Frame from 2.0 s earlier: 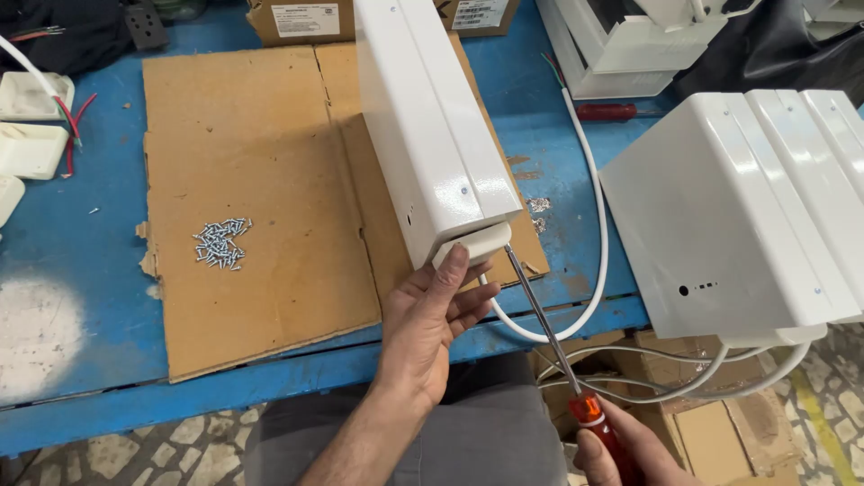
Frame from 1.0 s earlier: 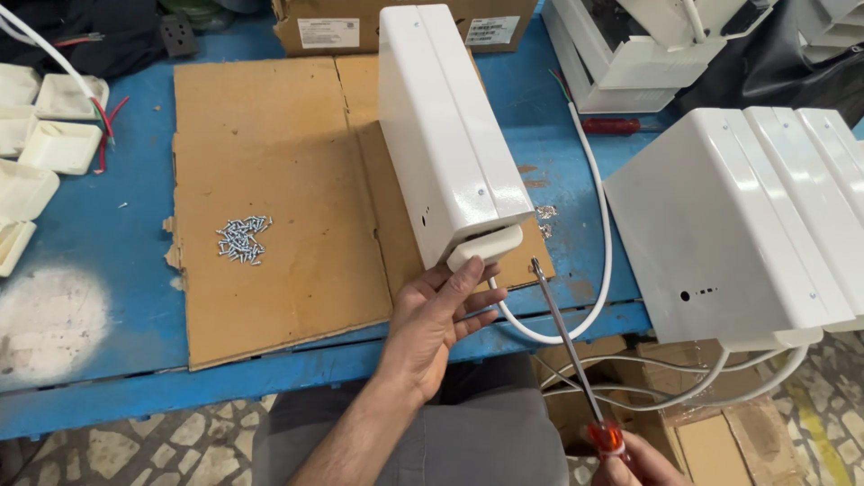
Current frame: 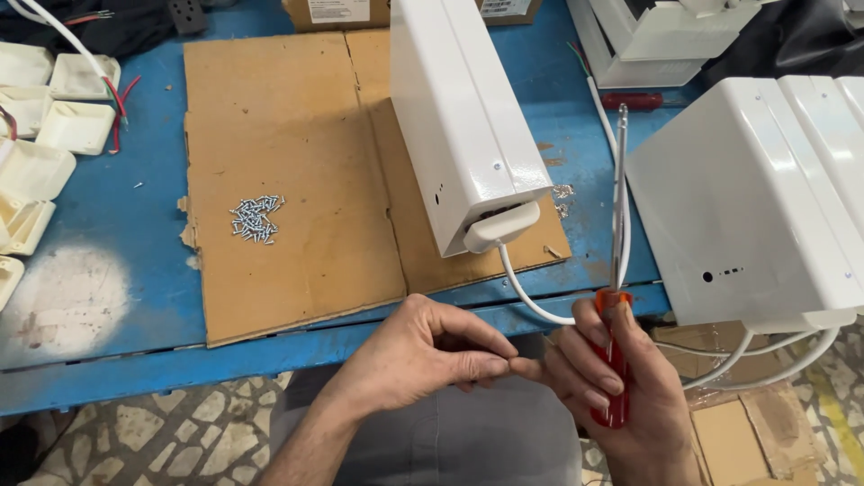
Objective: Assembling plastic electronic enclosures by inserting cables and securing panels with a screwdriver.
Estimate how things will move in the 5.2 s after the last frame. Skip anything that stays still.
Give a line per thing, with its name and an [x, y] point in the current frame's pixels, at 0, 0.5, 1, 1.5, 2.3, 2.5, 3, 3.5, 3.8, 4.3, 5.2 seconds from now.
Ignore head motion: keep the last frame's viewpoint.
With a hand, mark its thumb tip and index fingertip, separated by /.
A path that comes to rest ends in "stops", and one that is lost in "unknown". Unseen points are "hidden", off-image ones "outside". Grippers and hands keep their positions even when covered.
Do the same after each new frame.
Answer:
red-handled screwdriver: [616, 277] [605, 271] [615, 274] [621, 282] [618, 280] [616, 283] [672, 282] [696, 286] [695, 290] [555, 367] [520, 385]
left hand: [503, 361]/[509, 354] [504, 365]/[508, 358] [504, 359]/[510, 354] [503, 354]/[510, 350] [518, 355]/[504, 323] [517, 355]/[505, 323] [522, 351]/[505, 328] [526, 354]/[510, 334] [528, 356]/[513, 336] [454, 277]/[475, 278] [469, 254]/[494, 240]
right hand: [628, 297]/[603, 342] [625, 303]/[596, 343] [627, 305]/[599, 344] [618, 328]/[589, 356] [529, 373]/[559, 352] [530, 373]/[561, 354] [538, 368]/[578, 361] [545, 374]/[586, 368] [546, 377]/[586, 369] [543, 424]/[545, 384] [527, 431]/[523, 395]

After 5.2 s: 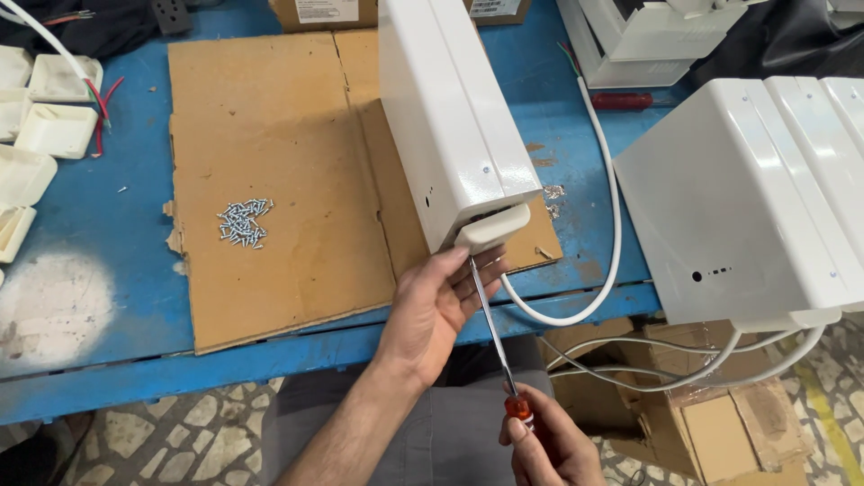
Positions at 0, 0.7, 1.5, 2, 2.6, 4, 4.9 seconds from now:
left hand: [456, 250]/[481, 236] [463, 262]/[475, 245] [455, 259]/[476, 243] [466, 240]/[488, 243] [469, 241]/[484, 231] [474, 289]/[491, 293] [478, 283]/[491, 291]
right hand: [515, 426]/[512, 391] [523, 430]/[519, 394] [517, 423]/[512, 384] [536, 406]/[525, 388] [533, 402]/[518, 387] unknown

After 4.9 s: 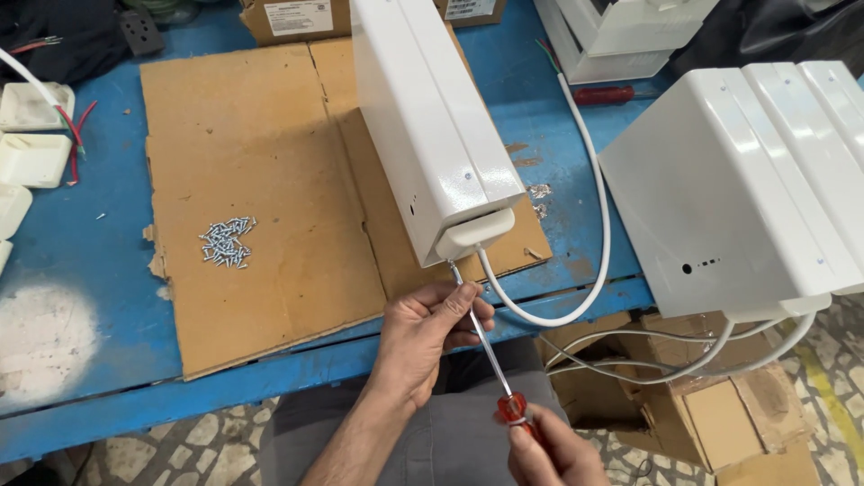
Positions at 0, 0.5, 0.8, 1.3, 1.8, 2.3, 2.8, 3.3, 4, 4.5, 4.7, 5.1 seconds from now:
red-handled screwdriver: [502, 381] [521, 351] [525, 347] [526, 332] [534, 302] [536, 304] [533, 303] [530, 296] [529, 301] [538, 295] [528, 294] [517, 299]
white box enclosure with cable: [429, 121] [429, 109] [419, 102] [414, 93] [407, 89] stops
cream plastic cable cover: [475, 235] [480, 209] [477, 203] [475, 192] [473, 179] [474, 178] [470, 177] [475, 176] [478, 182] [475, 180] [472, 175] [471, 170]
left hand: [466, 287]/[481, 295] [474, 256]/[492, 265] [470, 248]/[486, 254] [459, 230]/[478, 235] [458, 221]/[475, 222] [457, 220]/[473, 223] [452, 221]/[465, 222] [453, 220]/[466, 221] [455, 224]/[470, 227] [452, 225]/[467, 224] [450, 221]/[466, 224] [449, 218]/[463, 223]
right hand: [521, 425]/[515, 416] [542, 395]/[527, 374] [560, 370]/[522, 368] [562, 356]/[529, 365] [551, 332]/[546, 320] [549, 341]/[561, 316] [544, 347]/[548, 317] [556, 333]/[542, 322] [555, 325]/[539, 324] [547, 318]/[563, 294] [536, 318]/[548, 302] [532, 316]/[520, 319]

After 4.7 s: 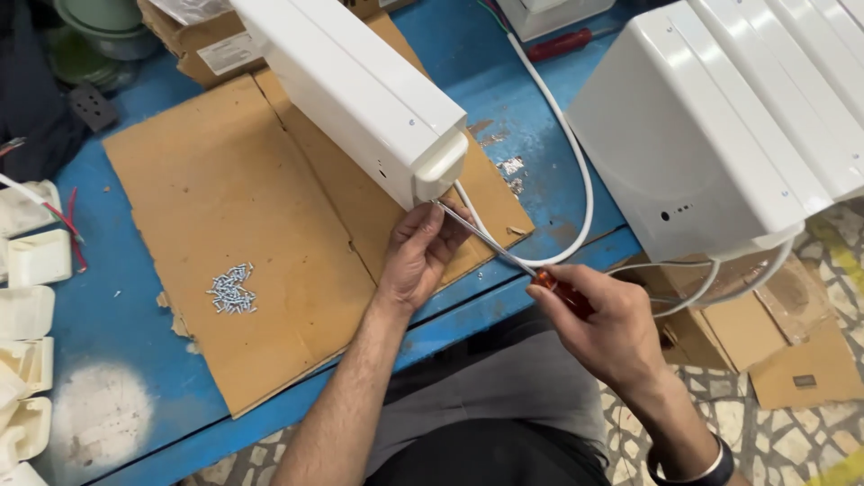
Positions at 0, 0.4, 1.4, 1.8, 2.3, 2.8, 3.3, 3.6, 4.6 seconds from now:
red-handled screwdriver: [527, 269] [518, 274] [528, 278] [520, 281] [521, 282] [522, 278] [572, 247] [578, 231] [572, 240]
left hand: [434, 213]/[452, 212] [432, 210]/[448, 211] [345, 149]/[354, 160] outside outside stops
right hand: [537, 293]/[546, 273] [535, 289]/[525, 291] [547, 301]/[541, 286] [533, 309]/[536, 286] [534, 307]/[540, 292] [535, 308]/[532, 278] [581, 282]/[583, 251] [591, 266]/[611, 224] [603, 255]/[587, 249]

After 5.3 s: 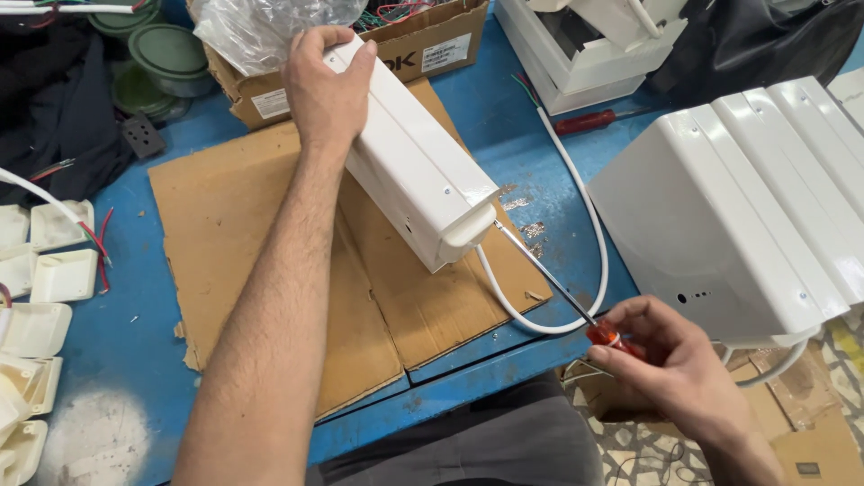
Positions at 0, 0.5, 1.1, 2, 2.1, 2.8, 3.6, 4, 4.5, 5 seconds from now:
left hand: [368, 47]/[346, 39] [369, 46]/[346, 37] [367, 48]/[345, 42] [369, 47]/[350, 42] [368, 49]/[349, 44] [370, 51]/[348, 39] [469, 153]/[468, 153] stops
right hand: [604, 342]/[605, 326] [614, 332]/[598, 331] [603, 340]/[613, 321] [599, 338]/[596, 320] [590, 338]/[607, 308] [605, 345]/[609, 314] [596, 345]/[605, 310] [607, 342]/[599, 323] [609, 324]/[591, 331] [614, 317]/[598, 322]

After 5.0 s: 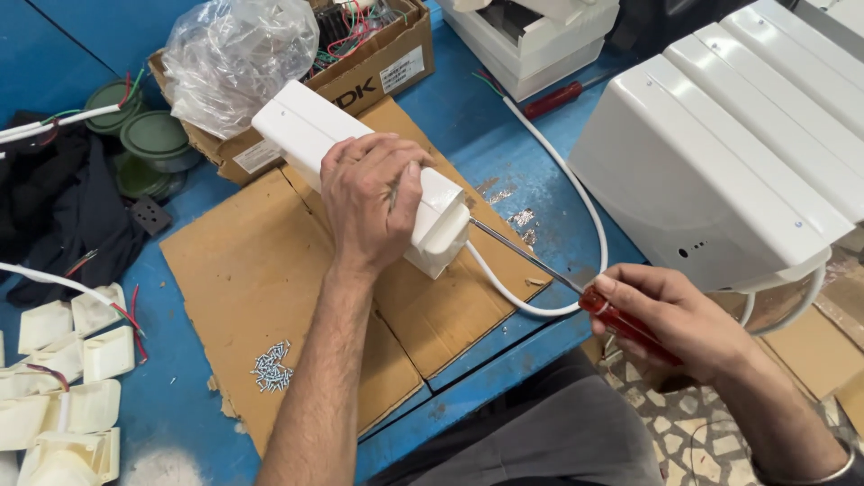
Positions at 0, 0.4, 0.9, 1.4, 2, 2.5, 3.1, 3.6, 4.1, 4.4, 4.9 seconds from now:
left hand: [415, 166]/[427, 163] [413, 169]/[425, 164] [414, 174]/[425, 166] [417, 174]/[425, 167] [418, 175]/[426, 167] [431, 184]/[430, 168] [412, 181]/[427, 166] stops
right hand: [608, 289]/[597, 298] [586, 311]/[596, 292] [582, 305]/[588, 291] [591, 305]/[594, 287] [599, 306]/[594, 298] [596, 305]/[594, 288] [604, 306]/[598, 288] [597, 307]/[591, 285] [587, 309]/[586, 279] [595, 295]/[586, 288] [598, 290]/[584, 298]

